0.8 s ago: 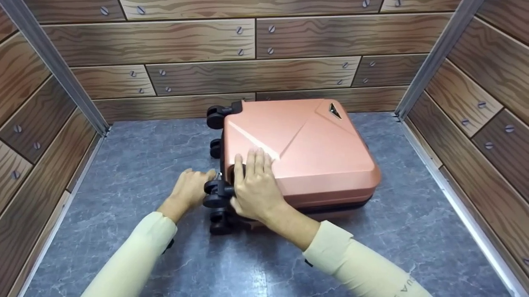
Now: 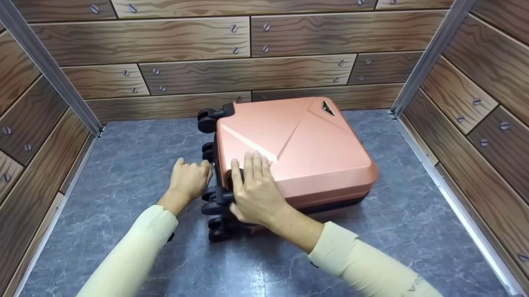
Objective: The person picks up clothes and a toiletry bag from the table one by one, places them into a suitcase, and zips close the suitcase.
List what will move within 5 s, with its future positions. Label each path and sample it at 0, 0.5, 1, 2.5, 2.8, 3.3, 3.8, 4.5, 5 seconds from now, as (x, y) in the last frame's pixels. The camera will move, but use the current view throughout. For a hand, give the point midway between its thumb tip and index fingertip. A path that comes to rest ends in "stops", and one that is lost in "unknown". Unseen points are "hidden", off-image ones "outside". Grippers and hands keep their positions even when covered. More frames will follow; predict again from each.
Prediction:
rose-gold hard-shell suitcase: (291, 155) (278, 150) stops
left hand: (217, 174) (219, 186) (242, 209) (249, 209) (245, 207) (238, 206) (233, 204) (227, 201) (218, 198)
right hand: (241, 184) (259, 187) (299, 188) (318, 184) stops

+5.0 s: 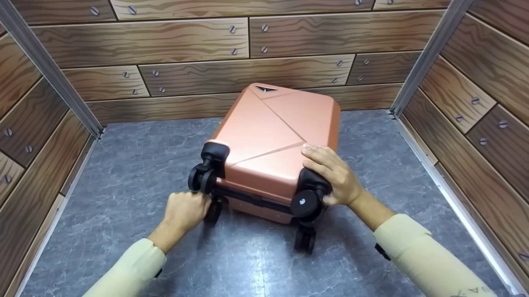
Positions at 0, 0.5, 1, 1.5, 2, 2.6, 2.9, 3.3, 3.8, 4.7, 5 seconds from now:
rose-gold hard-shell suitcase: (274, 148) (274, 148) (275, 148) (292, 152) (294, 153) (293, 154) (293, 154) (294, 153) (293, 153) (283, 152) (283, 149)
left hand: (217, 198) (207, 190) (211, 191) (245, 225) (254, 227) (254, 227) (255, 228) (245, 221) (241, 211) (219, 180) (257, 154)
right hand: (318, 184) (314, 181) (315, 179) (356, 166) (374, 151) (315, 138) (315, 139) unknown

